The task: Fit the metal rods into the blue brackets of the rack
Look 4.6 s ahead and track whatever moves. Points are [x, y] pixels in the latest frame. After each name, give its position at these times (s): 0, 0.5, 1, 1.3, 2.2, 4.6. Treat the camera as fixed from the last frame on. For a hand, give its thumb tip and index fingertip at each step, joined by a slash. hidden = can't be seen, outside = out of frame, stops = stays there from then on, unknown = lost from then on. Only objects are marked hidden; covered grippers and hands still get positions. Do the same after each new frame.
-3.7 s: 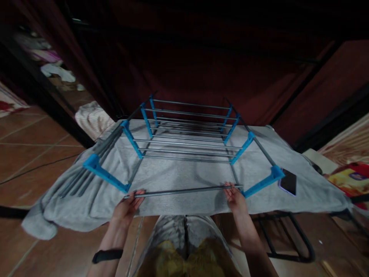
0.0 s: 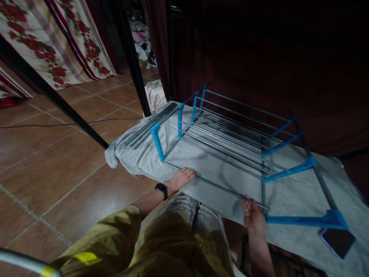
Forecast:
silver metal rod: [211, 182] [210, 181] [208, 180] [206, 178] [206, 181] [210, 191]
left hand: [191, 177]/[195, 177] [188, 176]/[196, 174] [187, 176]/[194, 175] [186, 174]/[193, 173] [191, 177]/[192, 174] [173, 170]/[177, 166]

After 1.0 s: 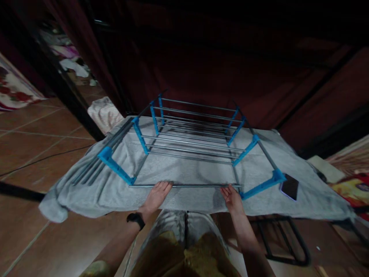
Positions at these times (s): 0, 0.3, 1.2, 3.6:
silver metal rod: [187, 185] [185, 184] [185, 187] [190, 196]
left hand: [165, 190]/[173, 187] [163, 189]/[171, 185] [169, 190]/[170, 186] [146, 190]/[150, 185]

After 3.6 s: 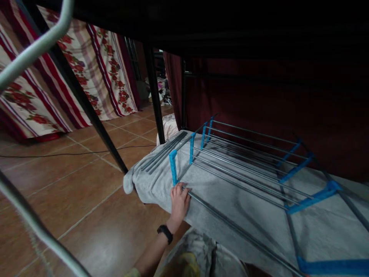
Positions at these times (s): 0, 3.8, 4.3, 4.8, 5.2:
silver metal rod: [228, 222] [233, 215] outside [238, 234] [247, 222]
left hand: [187, 195]/[191, 191] [200, 177]/[202, 172] [238, 236]/[244, 223] [192, 185]/[190, 179] [180, 197]/[181, 193]

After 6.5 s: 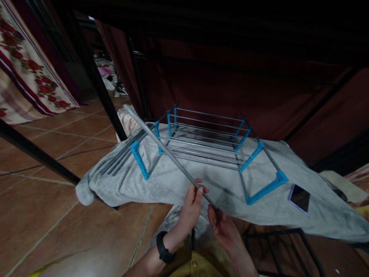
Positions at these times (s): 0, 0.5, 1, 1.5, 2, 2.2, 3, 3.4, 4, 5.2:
silver metal rod: [176, 162] [241, 177] [213, 194] [206, 198] [197, 194] [188, 191] [189, 189] [190, 189] [192, 189] [201, 194]
left hand: [201, 187]/[201, 183] [200, 190]/[209, 185] [194, 198]/[202, 192] [185, 194]/[188, 196] [171, 191]/[176, 193] [167, 191]/[172, 191] [172, 189]/[175, 187] [173, 189]/[175, 188] [174, 188]/[176, 186] [175, 191]/[178, 191]
right hand: [217, 211]/[216, 209] [235, 198]/[232, 194] [246, 200]/[247, 200] [243, 204]/[244, 205] [243, 204]/[244, 204] [240, 200]/[241, 203] [241, 194]/[242, 200] [240, 194]/[242, 200] [240, 195]/[243, 203] [245, 204]/[246, 205]

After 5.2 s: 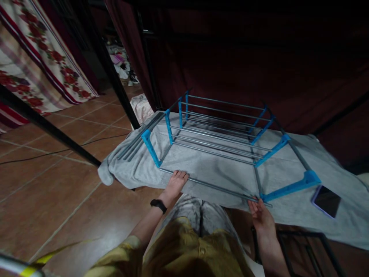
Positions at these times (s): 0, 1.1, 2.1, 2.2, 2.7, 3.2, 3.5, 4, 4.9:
left hand: [185, 180]/[188, 180] [179, 177]/[182, 178] [165, 172]/[162, 168] stops

